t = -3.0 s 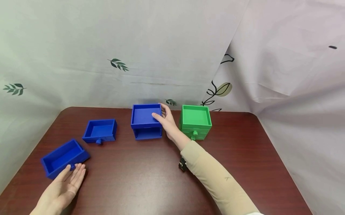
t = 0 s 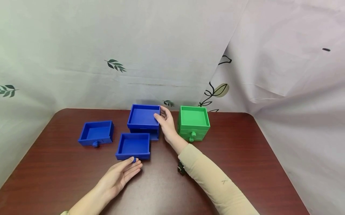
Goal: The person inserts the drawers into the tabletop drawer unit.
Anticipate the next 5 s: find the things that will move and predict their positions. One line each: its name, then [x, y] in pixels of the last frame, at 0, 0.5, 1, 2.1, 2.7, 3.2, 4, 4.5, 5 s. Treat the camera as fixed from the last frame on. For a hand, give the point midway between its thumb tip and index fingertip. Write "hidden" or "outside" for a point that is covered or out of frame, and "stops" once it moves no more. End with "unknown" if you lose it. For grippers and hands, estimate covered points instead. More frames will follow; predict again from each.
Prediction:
blue drawer with knob: [134, 146] [139, 143] [142, 141] [143, 136] [143, 135] [144, 133] stops
left hand: [131, 160] [137, 157] [139, 153] [140, 145] [139, 140] [141, 136] [142, 133] [137, 138] [123, 146]

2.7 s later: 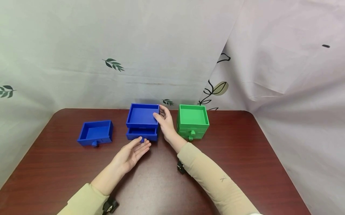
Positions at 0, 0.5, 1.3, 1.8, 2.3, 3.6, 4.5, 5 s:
left hand: [138, 140] [140, 135] [141, 132] [136, 137] [122, 146] [90, 148] [89, 144] [91, 144]

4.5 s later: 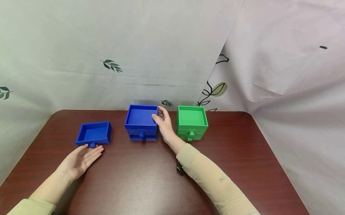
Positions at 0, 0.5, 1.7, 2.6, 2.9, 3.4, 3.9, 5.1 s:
blue drawer with knob: [94, 134] [93, 134] [93, 134] [96, 141] [98, 143] [103, 145] [110, 148] [127, 150]
left hand: [87, 146] [89, 145] [89, 144] [91, 154] [94, 157] [98, 160] [104, 163] [122, 164]

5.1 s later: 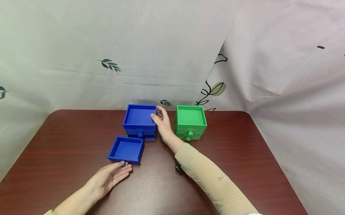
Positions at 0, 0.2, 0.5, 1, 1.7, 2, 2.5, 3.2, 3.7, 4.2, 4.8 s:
blue drawer with knob: [126, 150] [128, 150] [132, 150] [136, 150] [138, 148] [139, 147] [138, 147] [139, 145] [139, 144] [140, 142] [141, 141]
left hand: [121, 164] [122, 164] [126, 164] [131, 163] [135, 161] [135, 159] [135, 159] [136, 158] [137, 156] [139, 151] [138, 149]

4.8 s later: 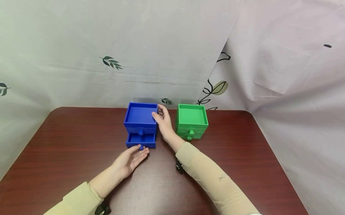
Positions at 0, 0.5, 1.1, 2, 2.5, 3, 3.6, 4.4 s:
left hand: [138, 147] [138, 144] [138, 144] [138, 143] [139, 144] [139, 144] [143, 145] [142, 141]

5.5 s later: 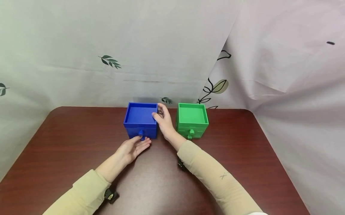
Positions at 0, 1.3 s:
left hand: [140, 138] [106, 129]
right hand: [151, 109] [154, 101]

